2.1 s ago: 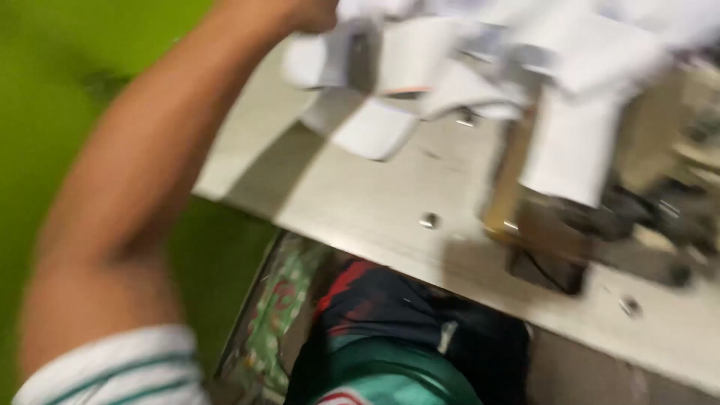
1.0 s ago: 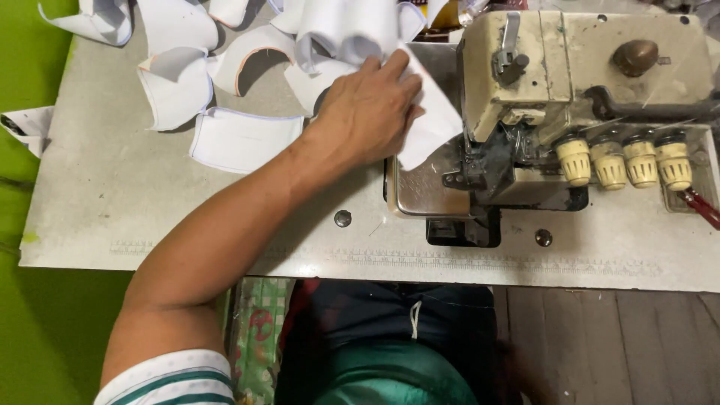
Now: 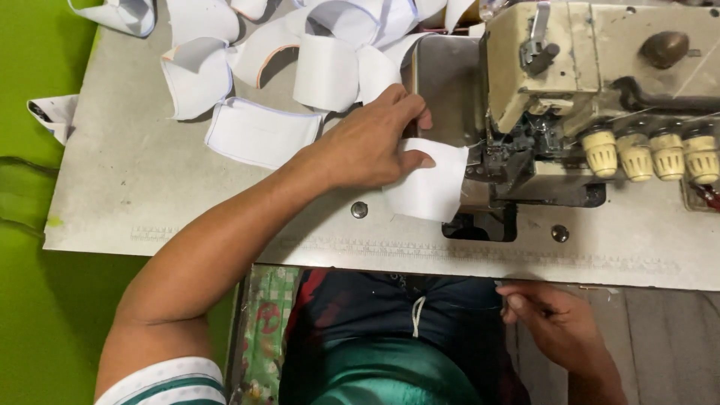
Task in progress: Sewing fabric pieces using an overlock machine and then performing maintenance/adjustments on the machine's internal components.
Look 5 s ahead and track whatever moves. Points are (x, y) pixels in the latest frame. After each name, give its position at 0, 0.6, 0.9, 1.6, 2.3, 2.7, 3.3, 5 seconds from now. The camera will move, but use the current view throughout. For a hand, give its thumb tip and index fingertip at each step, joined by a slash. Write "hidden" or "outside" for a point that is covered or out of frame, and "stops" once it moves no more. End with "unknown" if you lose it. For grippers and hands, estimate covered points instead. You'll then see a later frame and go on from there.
white fabric piece: (428, 180) (450, 200) (469, 211) (476, 211) (478, 207) (481, 203) (479, 202) (383, 173)
left hand: (429, 166)/(424, 133) (451, 173)/(447, 179) (456, 188)/(465, 189) (460, 184)/(479, 180) (474, 196)/(485, 186) (481, 198)/(486, 184) (479, 204)/(486, 185) (384, 131)/(388, 121)
right hand: (514, 300)/(502, 292) (478, 211)/(465, 206) (485, 221)/(483, 221) (499, 216)/(501, 221) (496, 228)/(496, 223) (498, 232)/(494, 227) (491, 231)/(493, 229) unknown

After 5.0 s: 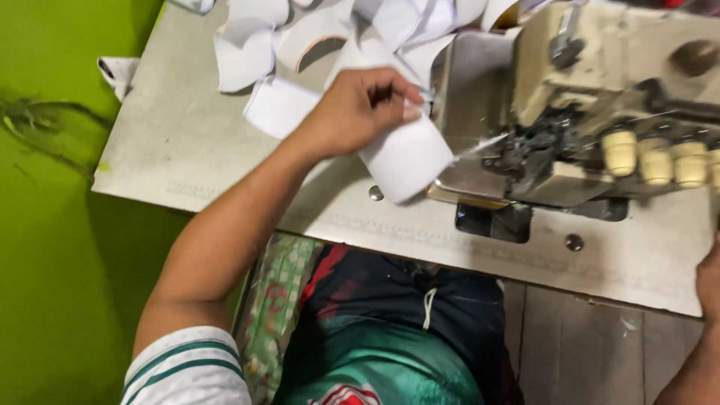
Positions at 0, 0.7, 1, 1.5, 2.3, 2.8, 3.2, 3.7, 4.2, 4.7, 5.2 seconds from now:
white fabric piece: (405, 155) (403, 193) (391, 185) (397, 189) (395, 193) (392, 193) (406, 196) (391, 200) (354, 230) (346, 239) (260, 136)
red thread snips: hidden hidden hidden (464, 197) (451, 186) (445, 187) (449, 186) (454, 188) (393, 210) (387, 207) (491, 290)
left hand: (411, 113)/(417, 105) (377, 176)/(383, 165) (365, 172)/(382, 167) (371, 173)/(378, 152) (377, 179)/(390, 172) (373, 169)/(392, 155) (397, 202)/(401, 151) (388, 208)/(396, 139) (365, 205)/(382, 142) (357, 209)/(382, 142) (421, 169)/(444, 154)

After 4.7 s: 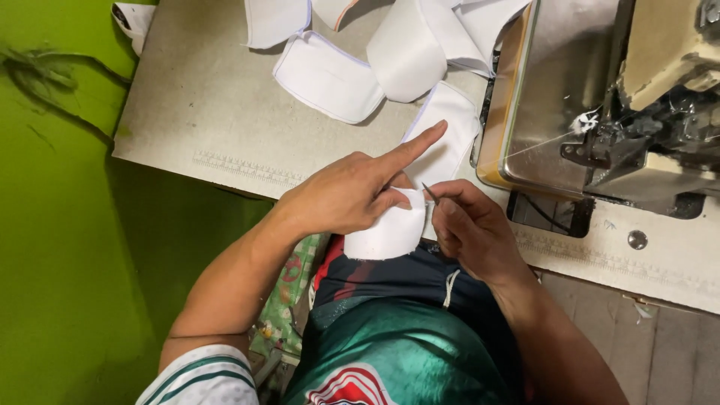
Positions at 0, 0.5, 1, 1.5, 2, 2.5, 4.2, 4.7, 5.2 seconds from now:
white fabric piece: (388, 231) (297, 106) stops
red thread snips: (432, 196) (535, 289) outside outside stops
hinged front looper cover: (647, 186) (647, 186) (647, 186) (647, 186) (649, 181) (594, 226) outside stops
white thread chain: (585, 121) (585, 121) (595, 109) (584, 97) (578, 97) (572, 100) (569, 94) (575, 97) (575, 100)
left hand: (401, 198)/(439, 125) (489, 160)/(511, 142) (570, 153)/(581, 115) (532, 103)/(566, 87) (527, 104)/(563, 86) (526, 107)/(561, 88) (560, 72)/(547, 83) (568, 77)/(556, 87) (566, 80)/(554, 93)
right hand: (448, 204)/(431, 195) (518, 302)/(511, 271) outside (668, 195)/(681, 190) (637, 161)/(656, 162) (559, 249)/(574, 251) unknown

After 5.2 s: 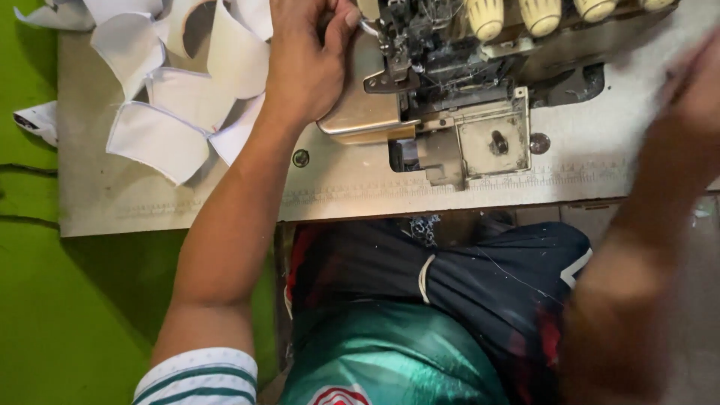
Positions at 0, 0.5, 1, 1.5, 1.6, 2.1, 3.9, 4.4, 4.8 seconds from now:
shiny metal cloth plate: (357, 84) (357, 92) (315, 102) (293, 107) (292, 104) (266, 88) hidden hidden hidden
white thread chain: (370, 27) (369, 31) (352, 33) (350, 35) (349, 33) (345, 22) hidden hidden hidden
left hand: (346, 11)/(342, 31) (346, 20)/(340, 34) (326, 19)/(322, 8) (308, 19)/(312, 28) (305, 19)/(311, 28) (301, 6)/(298, 11) unknown
right hand: (709, 80)/(649, 106) (420, 151)/(420, 120) (424, 142)/(417, 121) (424, 89)/(419, 72) (423, 86)/(420, 69) (434, 89)/(426, 92) (426, 88)/(443, 100) (432, 100)/(426, 98) (448, 111)/(445, 104)

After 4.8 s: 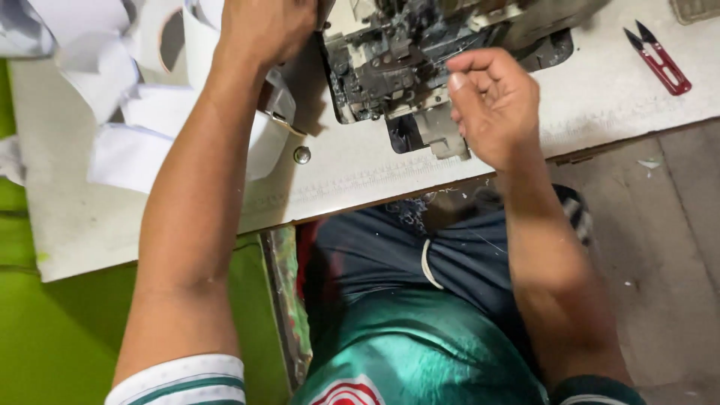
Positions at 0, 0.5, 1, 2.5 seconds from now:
shiny metal cloth plate: hidden (274, 85) (269, 81) outside
right hand: (454, 76)/(450, 70) (424, 73)/(415, 39) (424, 67)/(418, 65) (363, 190)/(354, 183)

